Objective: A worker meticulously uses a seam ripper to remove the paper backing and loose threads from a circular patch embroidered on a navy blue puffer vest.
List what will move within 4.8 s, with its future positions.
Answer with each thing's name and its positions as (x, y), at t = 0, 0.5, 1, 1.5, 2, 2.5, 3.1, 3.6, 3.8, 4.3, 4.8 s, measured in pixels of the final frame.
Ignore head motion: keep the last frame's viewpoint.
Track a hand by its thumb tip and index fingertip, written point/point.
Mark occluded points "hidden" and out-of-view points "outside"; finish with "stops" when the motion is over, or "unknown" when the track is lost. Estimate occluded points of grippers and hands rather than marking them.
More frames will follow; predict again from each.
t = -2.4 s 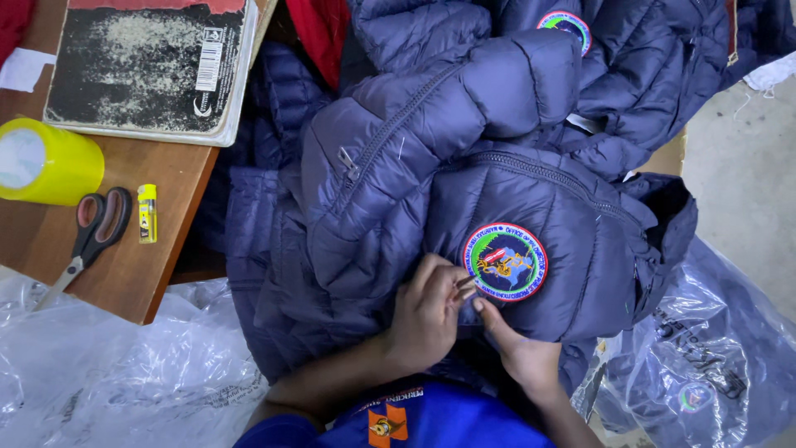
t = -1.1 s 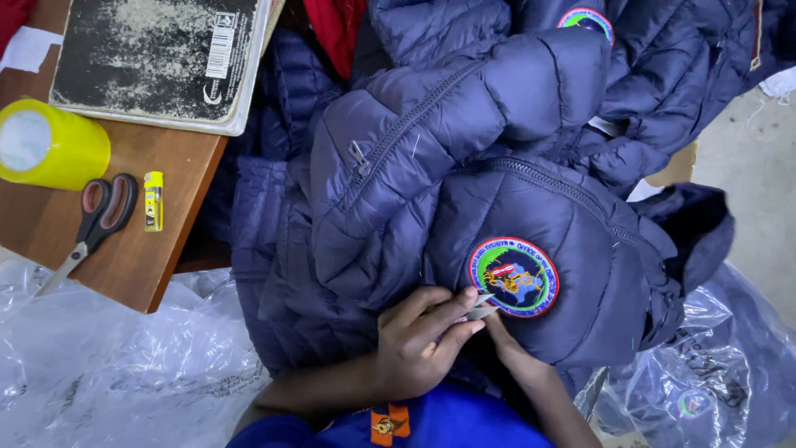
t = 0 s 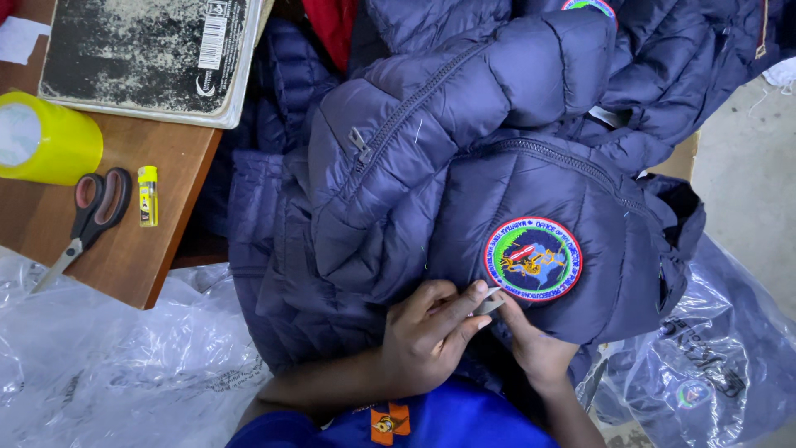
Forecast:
left hand: (484, 317)/(482, 288) (486, 309)/(480, 279) (480, 314)/(481, 287) (482, 314)/(481, 284) (476, 305)/(479, 286) (472, 301)/(470, 286) (473, 300)/(470, 285) (470, 300)/(468, 285) (471, 300)/(471, 284) (473, 307)/(468, 283) (474, 310)/(471, 283)

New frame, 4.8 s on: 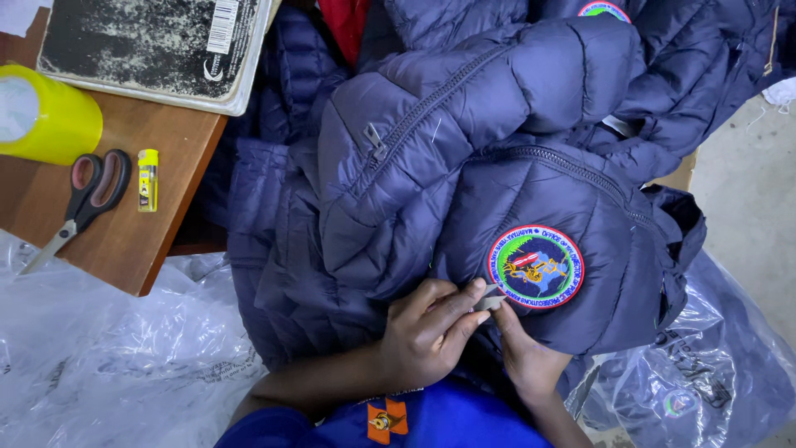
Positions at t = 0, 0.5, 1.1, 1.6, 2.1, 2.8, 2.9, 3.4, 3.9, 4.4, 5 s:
pink-handled thread snips: (485, 300) (482, 300) (485, 296) (483, 294) (486, 294) (490, 294) (465, 308) (510, 337) (529, 331) (550, 294) (529, 287)
navy puffer jacket with round patch: (466, 209) (466, 210) (467, 210) (467, 213) (469, 212) (464, 211) (463, 214) (460, 224) (479, 219) stops
left hand: (481, 313)/(480, 285) (483, 312)/(480, 282) (480, 303)/(481, 287) (478, 307)/(477, 285) (477, 302)/(479, 286) (482, 305)/(483, 283) (490, 327)/(490, 284) (507, 315)/(523, 323) (515, 325)/(563, 318) (563, 278)/(576, 275) (564, 296)/(570, 266)
right hand: (493, 311)/(501, 291) (499, 318)/(495, 298) (499, 311)/(505, 293) (489, 308)/(498, 293) (493, 311)/(501, 294) (501, 311)/(506, 291) (497, 301)/(518, 283) (499, 329)/(494, 308) (597, 304)/(607, 277) (581, 311)/(562, 272) (581, 308)/(567, 275)

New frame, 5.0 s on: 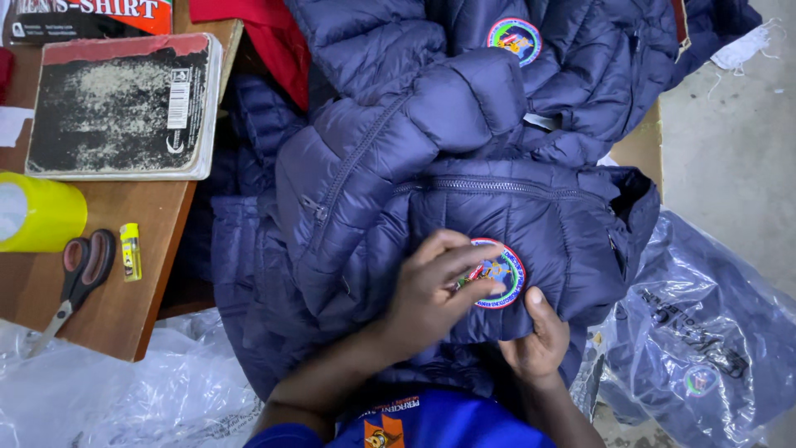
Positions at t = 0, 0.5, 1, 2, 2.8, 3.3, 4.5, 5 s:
pink-handled thread snips: (465, 279) (447, 285) (486, 288) (494, 289) stops
left hand: (498, 282)/(497, 254) (476, 298)/(472, 292) (479, 296)/(480, 259) (483, 295)/(489, 271) (484, 296)/(488, 272) (482, 297)/(487, 273) (492, 299)/(501, 271) (479, 303)/(503, 277)
right hand: (535, 292)/(519, 264) (545, 286)/(531, 260) (545, 291)/(535, 261) (539, 296)/(531, 271) (522, 305)/(530, 288) (537, 293)/(526, 269) (542, 291)/(529, 269) (532, 292)/(527, 273)

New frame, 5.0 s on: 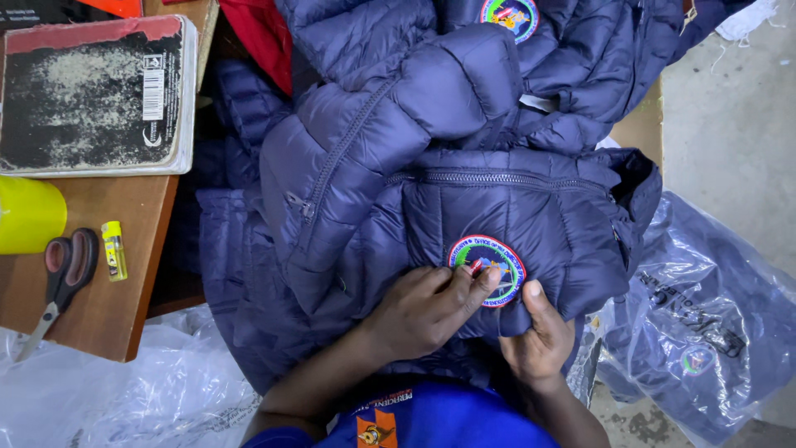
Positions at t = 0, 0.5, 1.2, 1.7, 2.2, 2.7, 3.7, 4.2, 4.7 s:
pink-handled thread snips: (488, 289) (487, 284) (484, 285) (485, 283) (484, 283) (485, 285) (483, 284) (478, 281) (465, 276)
left hand: (472, 301)/(497, 274) (471, 297)/(479, 269) (464, 297)/(476, 270) (472, 301)/(479, 273) (469, 297)/(478, 269) (472, 295)/(477, 267) (465, 300)/(480, 269) (464, 292)/(472, 260) (461, 283)/(462, 251)
right hand: (527, 287)/(522, 267) (534, 291)/(508, 259) (535, 291)/(530, 258) (532, 294)/(518, 264) (531, 297)/(512, 268) (537, 293)/(510, 273) (532, 291)/(511, 278) (531, 292)/(494, 267) (529, 293)/(494, 266)

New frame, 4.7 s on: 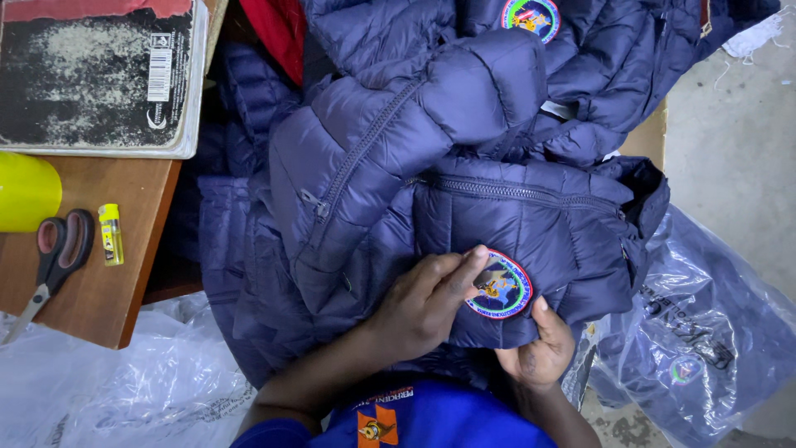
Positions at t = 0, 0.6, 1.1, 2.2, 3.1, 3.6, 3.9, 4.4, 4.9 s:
pink-handled thread snips: (480, 280) (484, 285) (487, 288) hidden (471, 269) (468, 268) (471, 271) (456, 268) (461, 268)
left hand: (475, 286)/(480, 255) (474, 289)/(481, 258) (479, 290)/(487, 263) (469, 296)/(479, 269) (474, 286)/(498, 268) (472, 277)/(493, 264) (473, 278)/(498, 268) (465, 279)/(487, 266) (464, 279)/(490, 263)
right hand: (538, 299)/(503, 269) (534, 306)/(500, 272) (535, 306)/(503, 273) (528, 302)/(517, 284) (536, 305)/(510, 277) (534, 305)/(515, 279) (532, 307)/(510, 280) (531, 305)/(508, 279) (530, 307)/(514, 288)

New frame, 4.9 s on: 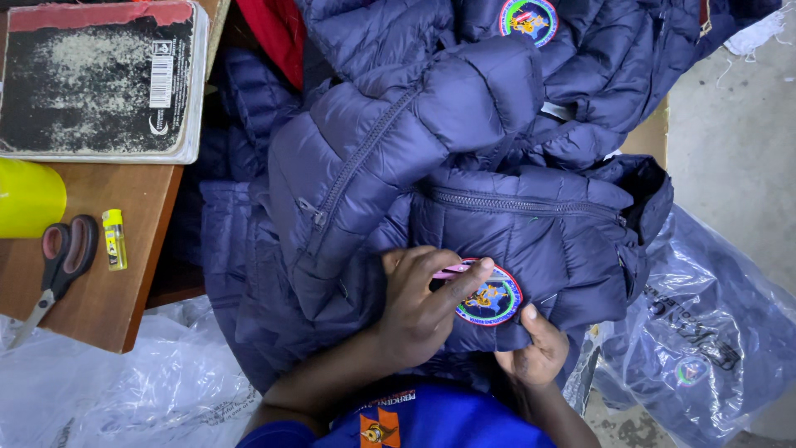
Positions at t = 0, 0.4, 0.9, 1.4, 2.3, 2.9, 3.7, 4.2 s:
pink-handled thread snips: (459, 271) (457, 271) (441, 270) (444, 267) (458, 269) (460, 273) (460, 277) (457, 302)
left hand: (462, 282)/(488, 266) (461, 283)/(467, 259) (450, 284)/(454, 262) (453, 283)/(454, 258) (472, 277)/(480, 265) (474, 285)/(479, 267) (467, 290)/(478, 273) (467, 310)/(468, 292)
right hand: (529, 310)/(514, 291) (547, 309)/(501, 273) (552, 308)/(503, 271) (542, 299)/(504, 272) (531, 305)/(525, 277) (530, 305)/(524, 277) (547, 300)/(514, 266) (515, 326)/(539, 296)

